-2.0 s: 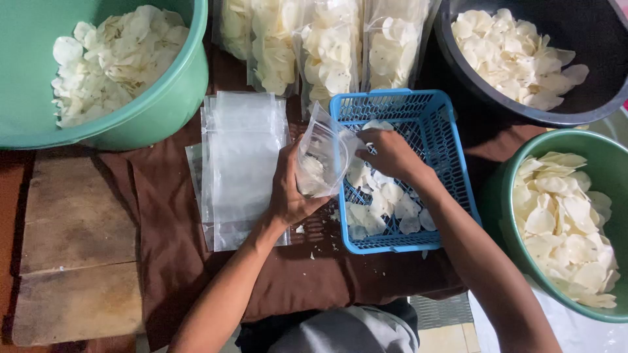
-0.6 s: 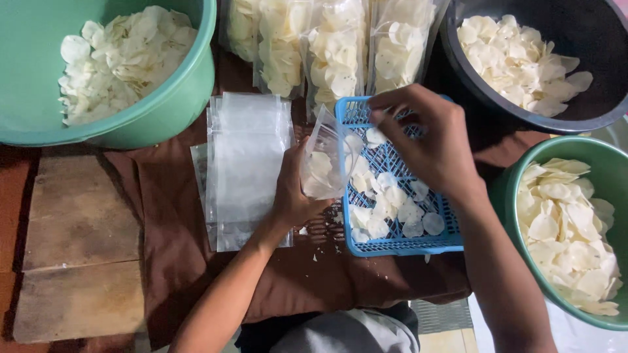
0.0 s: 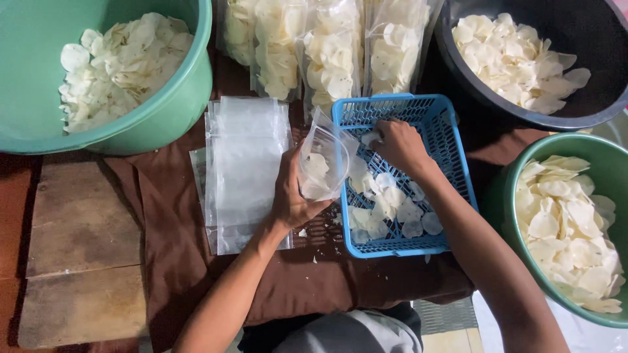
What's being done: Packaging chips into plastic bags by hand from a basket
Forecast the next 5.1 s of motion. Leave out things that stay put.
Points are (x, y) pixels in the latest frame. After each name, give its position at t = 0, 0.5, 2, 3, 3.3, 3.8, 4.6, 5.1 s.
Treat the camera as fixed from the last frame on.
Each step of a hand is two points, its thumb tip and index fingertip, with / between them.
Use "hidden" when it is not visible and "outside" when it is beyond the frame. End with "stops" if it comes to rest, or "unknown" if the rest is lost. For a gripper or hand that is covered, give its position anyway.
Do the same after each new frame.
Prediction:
left hand: (342, 200)/(308, 143) (340, 201)/(308, 143) (341, 200)/(309, 141) (340, 200)/(308, 143) (341, 200)/(308, 142) (340, 202)/(308, 144) (335, 203)/(308, 144) (344, 198)/(292, 144)
right hand: (373, 144)/(376, 136) (355, 157)/(352, 137) (372, 235)/(369, 182) (378, 145)/(380, 134) (397, 159)/(399, 155) (395, 166)/(393, 159) (337, 145)/(330, 121) (428, 219)/(439, 200)

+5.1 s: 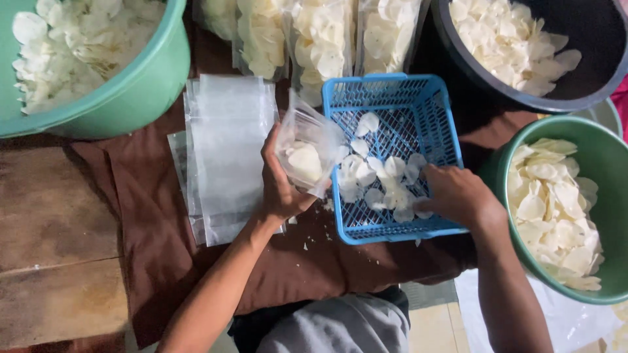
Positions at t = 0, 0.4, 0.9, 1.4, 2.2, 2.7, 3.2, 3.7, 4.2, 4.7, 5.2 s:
round white chip: hidden (392, 162) (365, 152) hidden hidden hidden hidden hidden hidden hidden hidden
round white chip: hidden hidden hidden hidden hidden hidden (351, 172) (339, 133) hidden hidden hidden
left hand: (334, 184)/(278, 127) (334, 195)/(292, 132) (333, 186)/(295, 131) (327, 181)/(293, 134) (332, 185)/(297, 132) stops
right hand: (418, 204)/(428, 184) (383, 194)/(400, 186) (383, 150)/(379, 143) (354, 123)/(346, 114) (377, 136)/(370, 131) (375, 137)/(374, 131) (363, 172)/(355, 163) (354, 126)/(354, 119) (351, 124)/(340, 105) (372, 137)/(368, 124) (366, 126)/(369, 109)

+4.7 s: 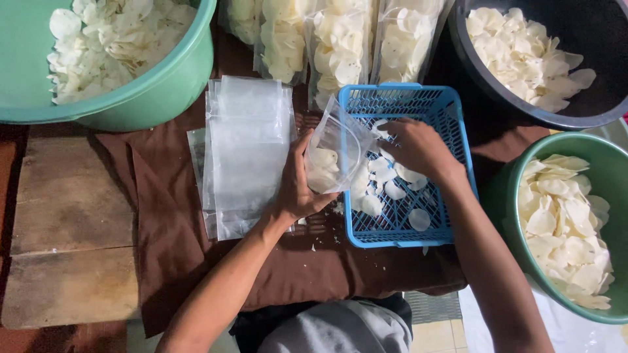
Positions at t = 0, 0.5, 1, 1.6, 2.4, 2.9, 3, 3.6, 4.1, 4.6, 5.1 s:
small pinch of white chips: hidden hidden hidden hidden (373, 170) (394, 126) (384, 114) (386, 116) hidden hidden hidden
right hand: (384, 143)/(381, 131) (379, 132)/(383, 116) (359, 145)/(364, 96) (399, 175)/(403, 177) (375, 175)/(378, 164) (389, 144)/(397, 124) (382, 123)/(395, 107) (360, 127)/(384, 98) (396, 143)/(396, 137) (402, 165)/(398, 157) (405, 172)/(401, 157)

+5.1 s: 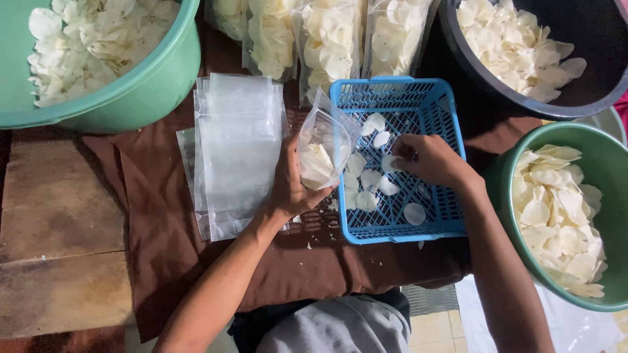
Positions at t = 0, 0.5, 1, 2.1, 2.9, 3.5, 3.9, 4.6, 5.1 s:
open clear plastic bag with chips: (323, 146) (323, 147) (328, 151) (318, 86) stops
double handful of pale chips: hidden hidden hidden hidden (516, 207) (541, 187) (564, 170) (531, 88) (386, 128)
round white chip: (391, 164) (371, 185) (347, 124) hidden hidden hidden hidden hidden hidden
left hand: (340, 189)/(307, 129) (340, 189)/(307, 129) (343, 185)/(305, 131) (399, 134)/(330, 95) (548, 185)/(480, 152) (573, 172)/(529, 169) (615, 159)/(574, 152) (572, 70)/(533, 63) (417, 109)/(376, 111)
right hand: (400, 166)/(395, 151) (374, 186)/(376, 177) (356, 136)/(371, 116) (473, 277)/(473, 266) (520, 207)/(563, 200) (563, 184)/(556, 182) (600, 170)/(589, 162) (559, 81)/(562, 67) (398, 121)/(397, 112)

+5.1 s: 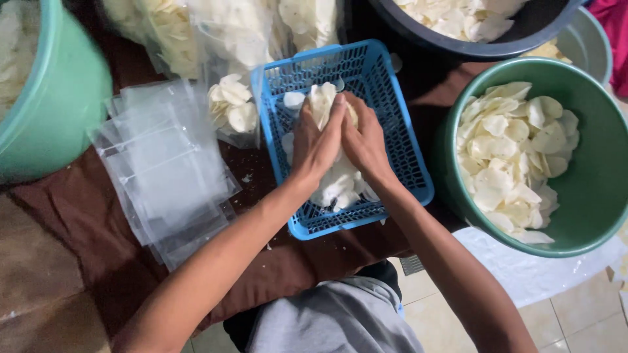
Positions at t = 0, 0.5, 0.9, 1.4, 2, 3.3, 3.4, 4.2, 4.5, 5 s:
open clear plastic bag with chips: (233, 90) (233, 90) (233, 90) (233, 90) (233, 90) (233, 90) (233, 90) (233, 90) (234, 108) (235, 148)
double handful of pale chips: (329, 118) (345, 141) (345, 142) (345, 142) (345, 142) hidden hidden hidden hidden hidden
double handful of pale chips: hidden hidden hidden (512, 145) (500, 130) (358, 71) (345, 88) (327, 125) (327, 125) hidden
left hand: (349, 95)/(317, 99) (323, 140)/(319, 137) (323, 152)/(305, 139) (522, 125)/(481, 94) (526, 112)/(478, 118) (373, 77)/(345, 65) (355, 82)/(329, 76) (282, 78)/(187, 32) (269, 133)/(190, 75) (274, 155)/(195, 117)
right hand: (340, 108)/(342, 94) (372, 150)/(370, 147) (557, 159)/(571, 150) (535, 133)/(555, 158) (538, 117)/(516, 128) (388, 79)/(372, 68) (368, 83)/(364, 72) (331, 151)/(339, 135) (344, 148)/(345, 127) (337, 142)/(345, 124)

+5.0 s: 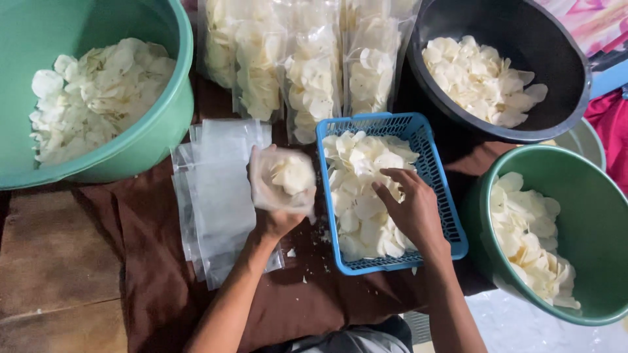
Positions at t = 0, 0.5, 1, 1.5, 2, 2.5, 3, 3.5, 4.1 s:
open clear plastic bag with chips: (285, 179) (307, 173) (320, 176) (321, 174) stops
round white chip: hidden hidden hidden (363, 166) (372, 136) hidden hidden hidden hidden
round white chip: hidden hidden hidden hidden hidden hidden hidden (359, 176) (341, 160)
left hand: (319, 190)/(258, 147) (321, 203)/(287, 152) (318, 206)/(297, 150) (321, 206)/(298, 152) stops
right hand: (375, 185)/(382, 171) (366, 176)/(364, 150) (376, 168)/(374, 160) (381, 163)/(378, 157) (394, 139)/(394, 126) (402, 152)/(416, 163) (385, 175)/(386, 184) (369, 180)/(367, 178) (352, 162)/(354, 159)

